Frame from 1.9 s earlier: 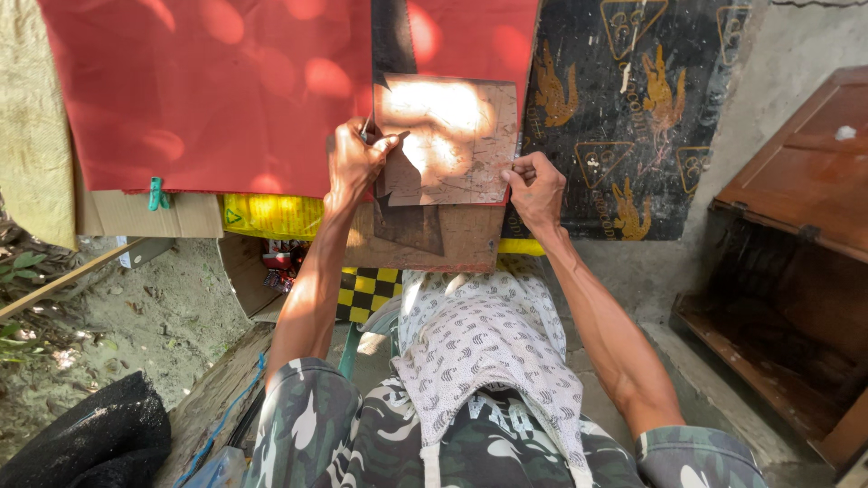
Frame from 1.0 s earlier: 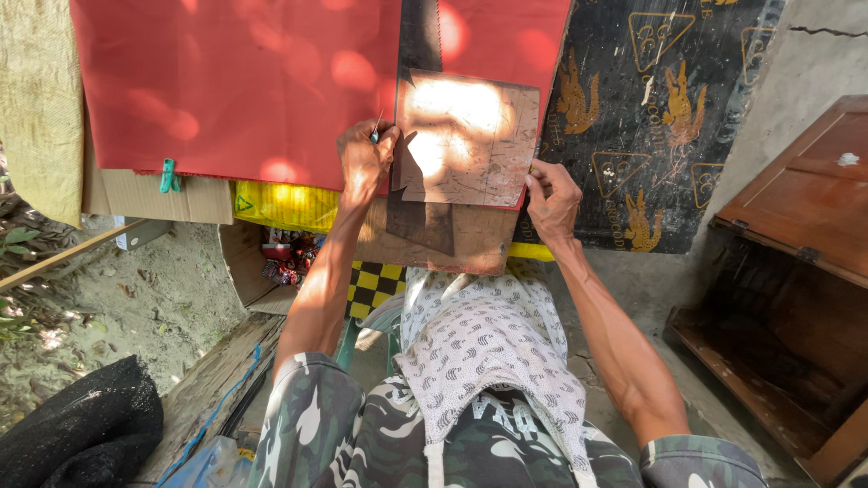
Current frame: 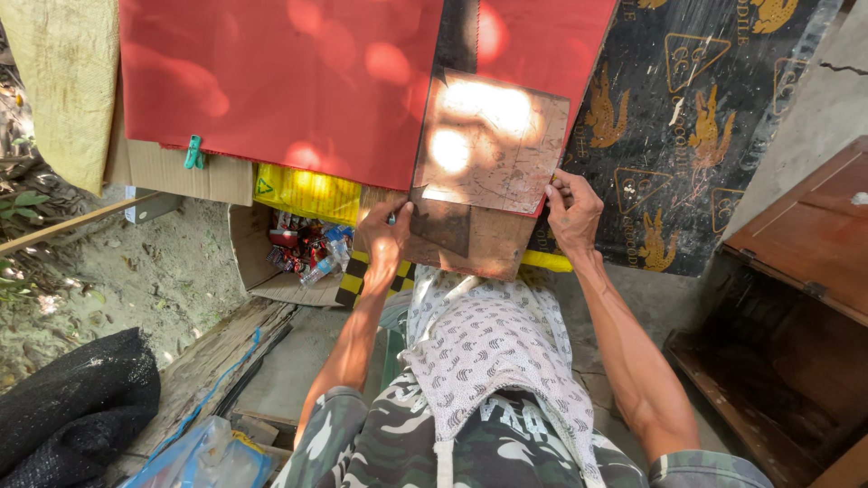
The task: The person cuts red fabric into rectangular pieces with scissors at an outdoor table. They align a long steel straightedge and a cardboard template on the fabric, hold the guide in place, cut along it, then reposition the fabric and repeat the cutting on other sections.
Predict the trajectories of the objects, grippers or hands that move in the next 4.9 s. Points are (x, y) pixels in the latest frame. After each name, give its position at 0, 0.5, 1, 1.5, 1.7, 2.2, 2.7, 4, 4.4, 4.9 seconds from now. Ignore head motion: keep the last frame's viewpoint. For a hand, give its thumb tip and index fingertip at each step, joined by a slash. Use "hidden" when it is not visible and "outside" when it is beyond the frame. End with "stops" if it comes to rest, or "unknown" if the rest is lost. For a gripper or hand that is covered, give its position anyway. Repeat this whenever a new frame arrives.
small blue-handled knife: (395, 213) (393, 211) (370, 173) outside outside outside outside outside outside outside
long dark steel saw-blade straightedge: (454, 57) (455, 54) (451, 80) stops
left hand: (410, 208)/(406, 202) (406, 204)/(403, 202) (379, 154)/(380, 154) outside outside outside outside outside outside outside
right hand: (549, 188)/(557, 170) (549, 189)/(555, 173) (507, 122)/(521, 68) (455, 18)/outside (458, 30)/outside (460, 35)/outside (462, 38)/(461, 4) (460, 35)/(455, 3) (460, 40)/(456, 5) (457, 35)/outside

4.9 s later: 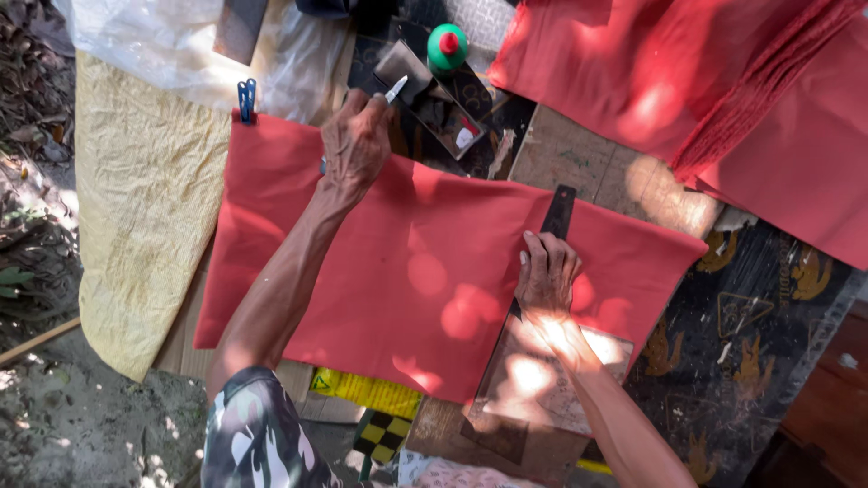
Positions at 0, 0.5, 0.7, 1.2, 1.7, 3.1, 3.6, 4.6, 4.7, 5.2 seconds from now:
small blue-handled knife: (388, 98) (400, 238) (425, 346) (443, 391) (478, 283) (536, 202) (536, 205) (499, 284) stops
square cardboard template: (555, 377) (555, 377) (549, 369) (583, 375) (675, 384) stops
left hand: (384, 108)/(381, 108) (400, 224)/(407, 227) (425, 340)/(433, 344) (442, 382)/(451, 378) (487, 284)/(485, 269) (540, 204)/(537, 208) (542, 204)/(539, 206) (495, 297)/(501, 289) (495, 296)/(501, 287) (504, 288)/(504, 285)
right hand: (525, 257)/(528, 232) (537, 262)/(545, 242) (557, 343)/(580, 304) (623, 362)/(628, 353) (576, 308)/(602, 261) (528, 299)/(549, 204) (525, 295)/(542, 204) (530, 279)/(550, 196) (529, 280)/(552, 205) (501, 363)/(521, 288)

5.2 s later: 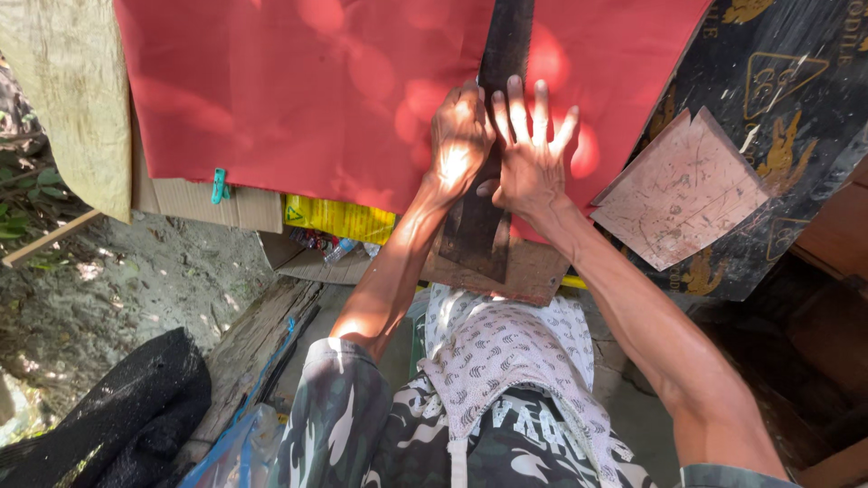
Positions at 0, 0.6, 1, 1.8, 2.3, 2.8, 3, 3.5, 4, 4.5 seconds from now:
small blue-handled knife: (477, 84) (470, 120) (461, 170) (450, 231) (418, 109) outside outside outside outside outside
left hand: (480, 96)/(481, 93) (472, 135)/(473, 136) (461, 184)/(463, 178) (450, 253)/(451, 246) (441, 109)/(425, 107) outside outside outside outside outside
right hand: (485, 189)/(500, 94) (498, 185)/(502, 91) (474, 189)/(473, 117) (474, 205)/(472, 116) (486, 130)/(488, 56) (495, 112)/outside (495, 112)/outside (486, 111)/outside (486, 104)/outside (482, 121)/outside

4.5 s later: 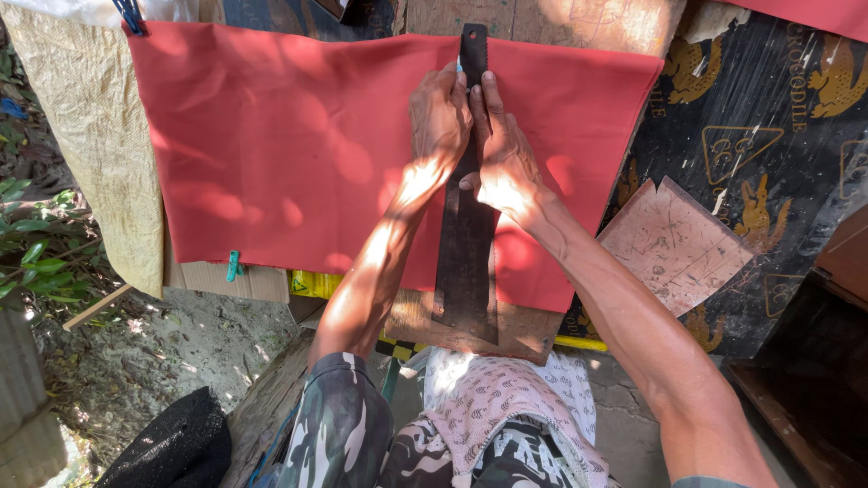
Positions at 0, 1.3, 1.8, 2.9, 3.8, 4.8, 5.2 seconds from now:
small blue-handled knife: (460, 68) (461, 73) (457, 119) (451, 217) (448, 283) (450, 43) (442, 31)
left hand: (460, 70)/(465, 71) (465, 69)/(465, 81) (459, 123)/(463, 121) (452, 229)/(452, 222) (446, 301)/(448, 288) (459, 33)/(456, 9) (458, 36)/(457, 23)
right hand: (465, 194)/(476, 88) (482, 188)/(477, 83) (476, 176)/(482, 85) (476, 227)/(480, 144) (464, 254)/(461, 171) (480, 177)/(486, 91) (480, 183)/(482, 97)

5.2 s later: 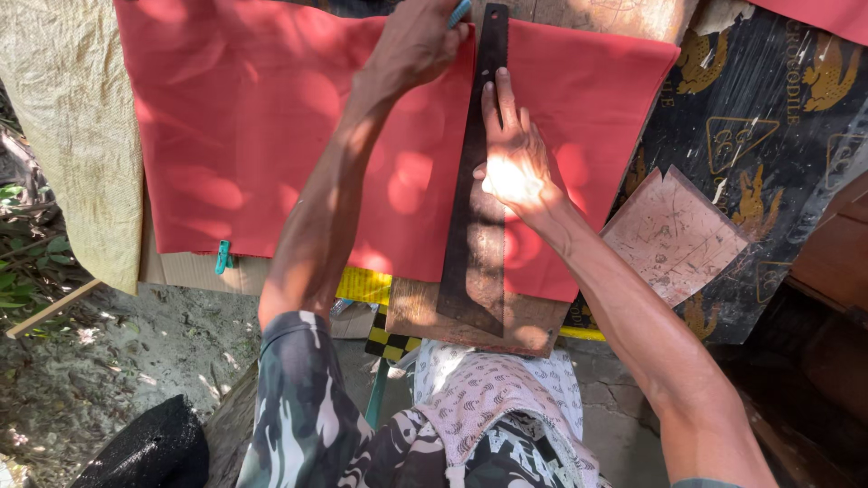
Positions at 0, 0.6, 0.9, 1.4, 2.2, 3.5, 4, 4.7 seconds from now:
small blue-handled knife: (460, 12) (391, 60) (439, 199) (453, 182) (456, 181) (414, 313) (438, 301) (392, 314)
square cardboard template: (671, 237) (671, 237) (671, 237) (671, 237) (671, 237) (671, 237) (659, 237) (645, 242)
long dark steel saw-blade straightedge: (481, 174) (481, 174) (481, 174) (481, 174) (481, 174) (481, 174) (478, 164) (456, 186)
left hand: (475, 18)/(475, 4) (412, 78)/(404, 73) (446, 208)/(448, 204) (456, 187)/(460, 178) (455, 197)/(456, 199) (418, 312)/(415, 303) (471, 306)/(431, 287) (422, 308)/(412, 295)
right hand: (484, 174)/(491, 85) (487, 173)/(462, 119) (478, 177)/(460, 134) (483, 203)/(455, 136) (479, 199)/(455, 129) (457, 258)/(434, 237) (627, 237)/(685, 189) (679, 222)/(717, 184)

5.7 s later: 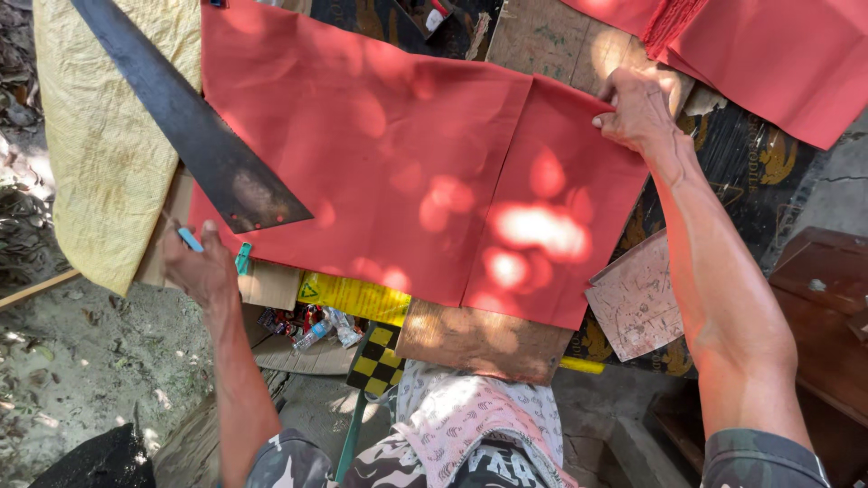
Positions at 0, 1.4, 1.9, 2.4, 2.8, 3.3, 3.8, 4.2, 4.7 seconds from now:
small blue-handled knife: (189, 237) outside outside outside (265, 265) (230, 202) (212, 196) (189, 198) (79, 204)
long dark steel saw-blade straightedge: (176, 108) (176, 108) (176, 108) (176, 108) (176, 108) (176, 108) (196, 127) (199, 136) (129, 165)
narrow folded red fabric piece: (553, 203) (761, 71) (788, 9) (767, 42) stops
left hand: (205, 220)/(175, 214) (632, 34)/(622, 18) outside outside (288, 241)/(269, 249) (270, 193)/(215, 200) (251, 185)/(205, 190) (219, 175)/(205, 181) (99, 189)/(88, 186)
right hand: (586, 117)/(601, 87) (863, 94)/outside (847, 63)/outside (851, 97)/outside (567, 168)/(576, 143) (487, 83)/(505, 55) (501, 110)/(505, 90) (453, 237)/(461, 213) (440, 266)/(445, 238)

